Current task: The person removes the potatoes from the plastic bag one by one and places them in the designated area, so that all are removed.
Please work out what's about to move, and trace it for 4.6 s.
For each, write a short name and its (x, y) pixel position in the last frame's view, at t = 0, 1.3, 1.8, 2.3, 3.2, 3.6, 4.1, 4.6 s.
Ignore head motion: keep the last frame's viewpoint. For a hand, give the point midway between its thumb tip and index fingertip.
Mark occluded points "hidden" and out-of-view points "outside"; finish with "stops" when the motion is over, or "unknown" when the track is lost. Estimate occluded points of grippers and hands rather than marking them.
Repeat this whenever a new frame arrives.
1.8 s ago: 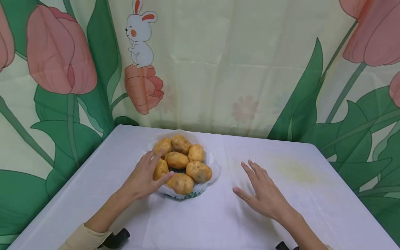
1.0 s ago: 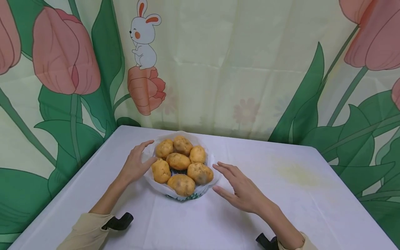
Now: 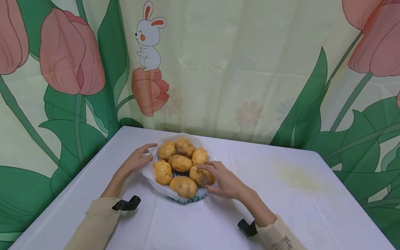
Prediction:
potato with gray patch: (202, 176) (204, 176) (208, 175) (221, 169) (233, 162) stops
right hand: (203, 179) (204, 179) (209, 177) (222, 171) (237, 163) (236, 164) (235, 164) (227, 163)

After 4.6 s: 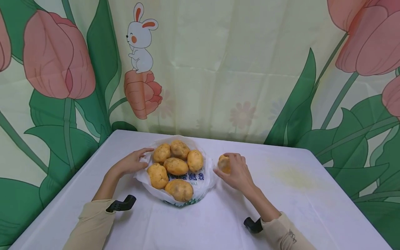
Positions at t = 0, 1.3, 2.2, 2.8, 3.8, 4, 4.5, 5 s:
brownish oval potato: (179, 190) (179, 190) (181, 189) (189, 183) (222, 159) (230, 157) (244, 157) (246, 163)
right hand: (222, 164) (183, 187) (181, 191) (190, 184) (224, 161) (232, 158) (247, 156) (250, 163)

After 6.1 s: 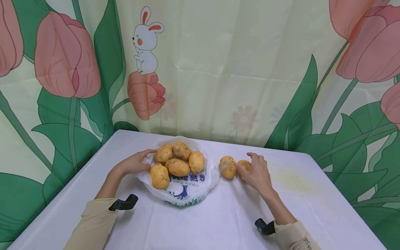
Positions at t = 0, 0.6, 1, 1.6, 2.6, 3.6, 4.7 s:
smooth yellow potato: (196, 162) (196, 162) (196, 162) (196, 162) (195, 161) (202, 161) (219, 164)
right hand: (245, 160) (223, 160) (207, 163) (197, 162) (197, 164) (204, 163) (223, 167)

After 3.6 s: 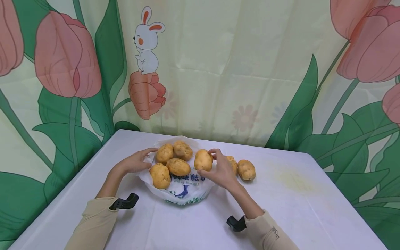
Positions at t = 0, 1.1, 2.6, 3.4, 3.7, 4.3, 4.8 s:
smooth yellow potato: (203, 160) (220, 163) (261, 162) (267, 171) stops
right hand: (205, 163) (224, 166) (265, 164) (271, 172) (270, 172) stops

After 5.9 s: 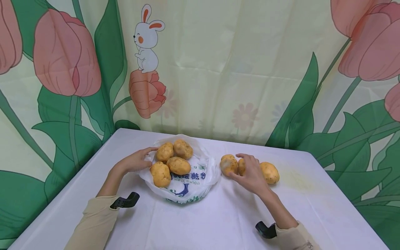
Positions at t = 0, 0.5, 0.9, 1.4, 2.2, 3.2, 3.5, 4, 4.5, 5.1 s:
oblong yellow potato: (179, 165) (179, 165) (179, 165) (179, 165) (179, 165) (177, 166) (177, 166) (178, 166) (183, 164) (192, 165)
right hand: (235, 165) (223, 166) (212, 166) (201, 166) (183, 171) (175, 169) (177, 169) (178, 169) (183, 164) (193, 164)

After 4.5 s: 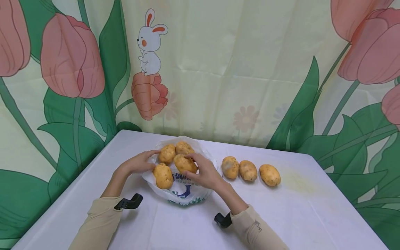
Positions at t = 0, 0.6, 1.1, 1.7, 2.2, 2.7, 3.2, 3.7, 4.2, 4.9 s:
oblong yellow potato: (185, 165) (194, 166) (208, 165) (220, 169) (226, 175) (229, 181) (230, 185) (230, 185) (241, 187) (241, 187)
right hand: (186, 165) (196, 165) (211, 165) (224, 169) (230, 174) (233, 180) (234, 183) (234, 180) (228, 175) (204, 171)

